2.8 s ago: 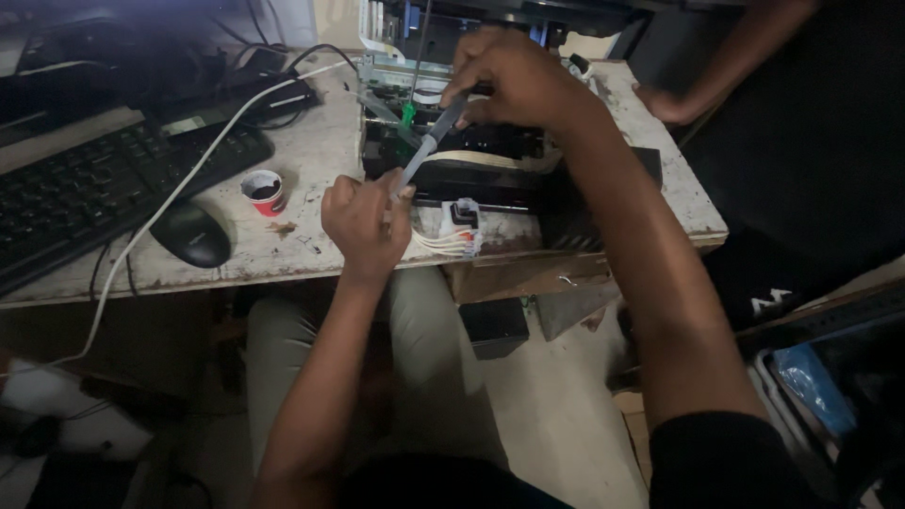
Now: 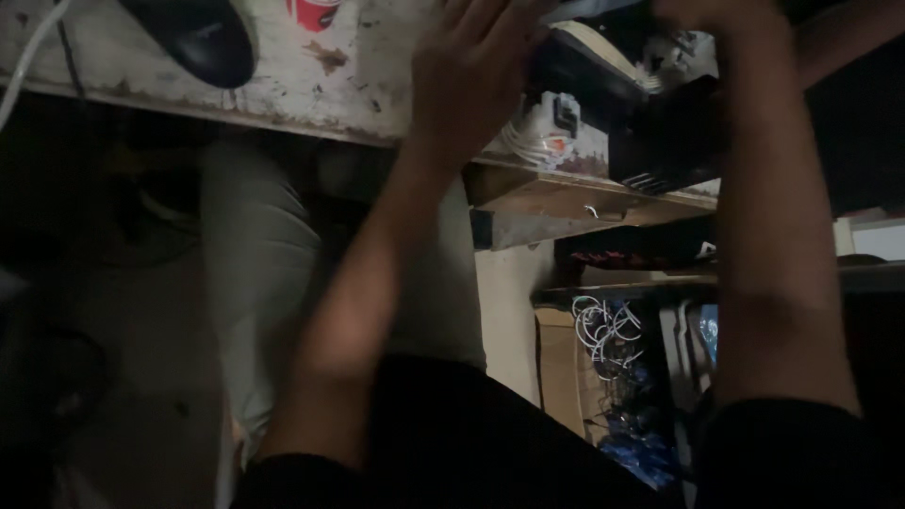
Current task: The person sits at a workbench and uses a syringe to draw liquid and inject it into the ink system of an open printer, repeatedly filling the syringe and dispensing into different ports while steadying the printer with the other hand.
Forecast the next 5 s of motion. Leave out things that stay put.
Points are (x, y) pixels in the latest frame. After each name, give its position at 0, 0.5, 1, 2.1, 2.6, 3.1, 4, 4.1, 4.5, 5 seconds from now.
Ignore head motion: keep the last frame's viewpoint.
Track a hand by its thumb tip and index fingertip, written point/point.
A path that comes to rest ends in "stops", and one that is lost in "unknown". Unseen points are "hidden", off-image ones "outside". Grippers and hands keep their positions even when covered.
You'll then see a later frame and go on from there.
translucent plastic syringe: (587, 7) (575, 12) (578, 4) (566, 6) (558, 5) (570, 0) (557, 7) (551, 8) (569, 4) outside
left hand: (529, 29)/outside (528, 35)/outside (539, 29)/(551, 4) (540, 32)/(550, 6) (541, 33)/(546, 10) (547, 34)/(550, 12) (544, 49)/(544, 25) (543, 50)/(543, 26) (530, 35)/(526, 10) (533, 50)/outside

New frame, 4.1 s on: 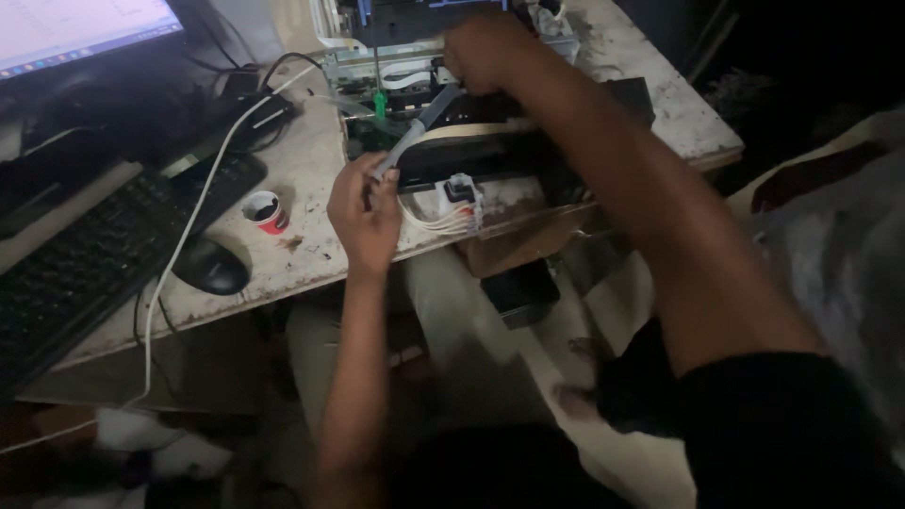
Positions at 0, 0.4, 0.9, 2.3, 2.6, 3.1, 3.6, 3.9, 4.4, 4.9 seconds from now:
translucent plastic syringe: (419, 127) (412, 125) (416, 52) (479, 15) (479, 18) (480, 19) (481, 26) (480, 23) (459, 54) (460, 56)
left hand: (392, 170)/(382, 158) (388, 163)/(379, 151) (396, 170)/(373, 137) (402, 172)/(395, 164) stops
right hand: (477, 83)/(469, 75) (451, 119)/(424, 93) (425, 74)/(402, 46) outside outside outside outside outside (461, 95)/(458, 65) (481, 68)/(457, 49)

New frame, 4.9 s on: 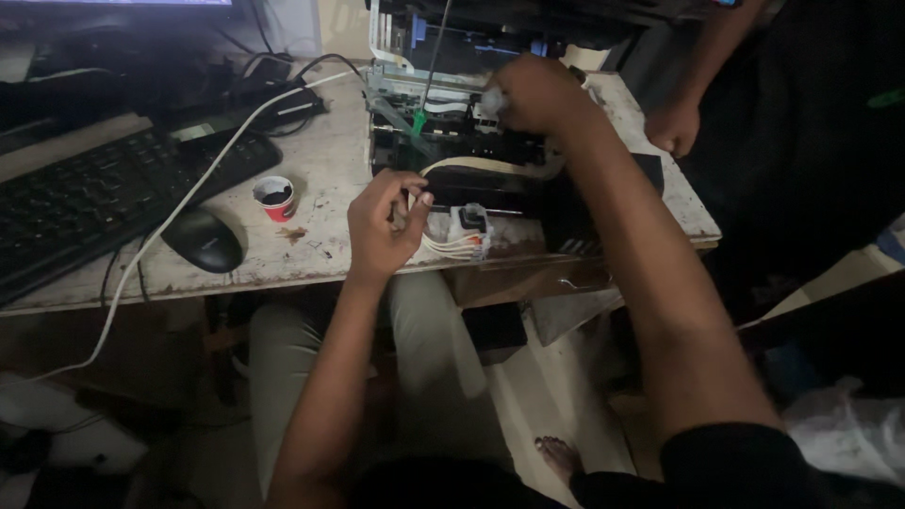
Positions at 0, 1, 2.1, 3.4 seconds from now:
translucent plastic syringe: (493, 102) (469, 126) (461, 134) (480, 114)
left hand: (426, 195)/(420, 183) (426, 198)/(422, 186) (427, 200)/(423, 187) (478, 129)/(473, 105)
right hand: (510, 117)/(492, 95) (496, 105)/(494, 108) (503, 117)/(492, 113) (474, 119)/(482, 108)

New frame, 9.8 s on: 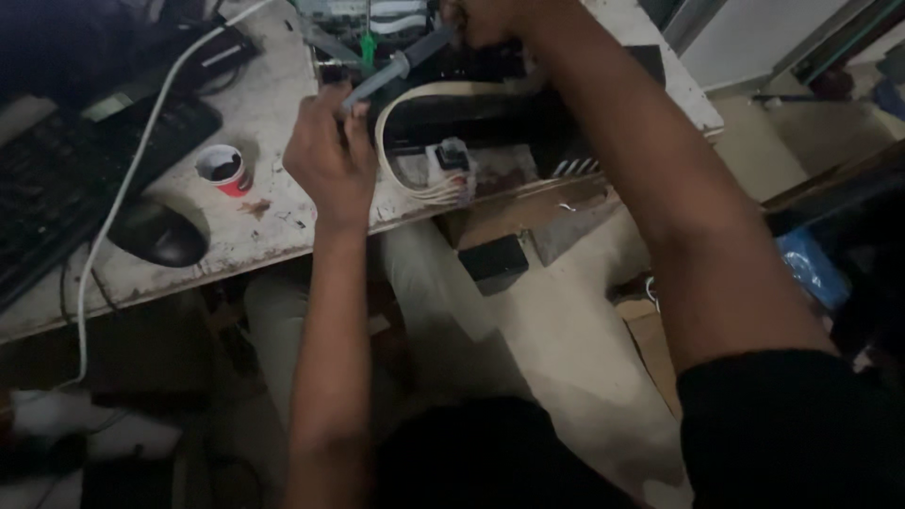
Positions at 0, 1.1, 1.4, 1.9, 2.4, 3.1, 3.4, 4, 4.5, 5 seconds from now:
translucent plastic syringe: (402, 64) (396, 62) (398, 65) (398, 62) outside outside outside outside outside outside
right hand: (469, 46)/(451, 20) (467, 37)/(461, 25) (472, 34)/(459, 25) (428, 93)/(386, 55) outside outside outside outside outside outside

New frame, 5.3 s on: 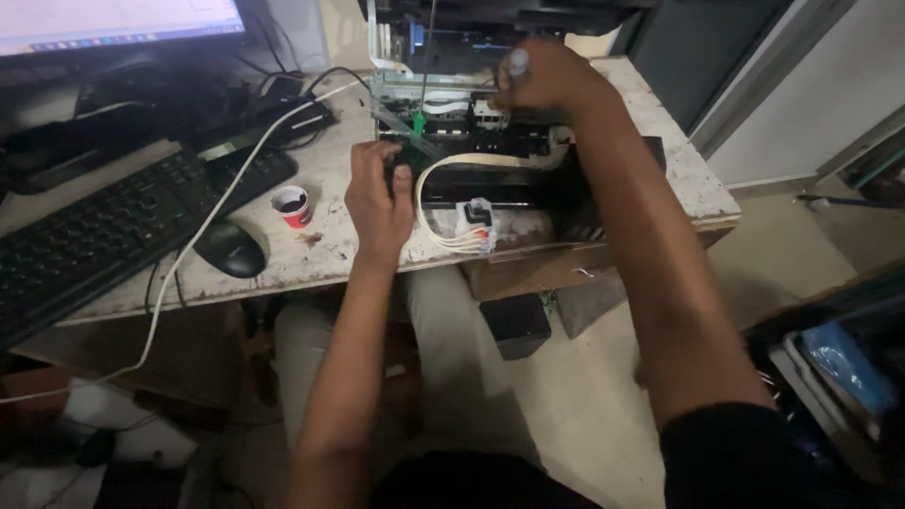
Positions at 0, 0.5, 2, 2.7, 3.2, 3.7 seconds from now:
translucent plastic syringe: (516, 71) (481, 97) (481, 109) (490, 89) (474, 97) (456, 88)
left hand: (403, 162)/(396, 147) (404, 162)/(396, 146) (402, 165)/(388, 146) (475, 126)/(459, 81) (464, 121)/(455, 93) (451, 95)/(441, 76)
right hand: (496, 109)/(508, 94) (514, 119)/(504, 98) (510, 119)/(493, 103) (506, 113)/(502, 101) (474, 109)/(475, 106) (460, 106)/(460, 101)

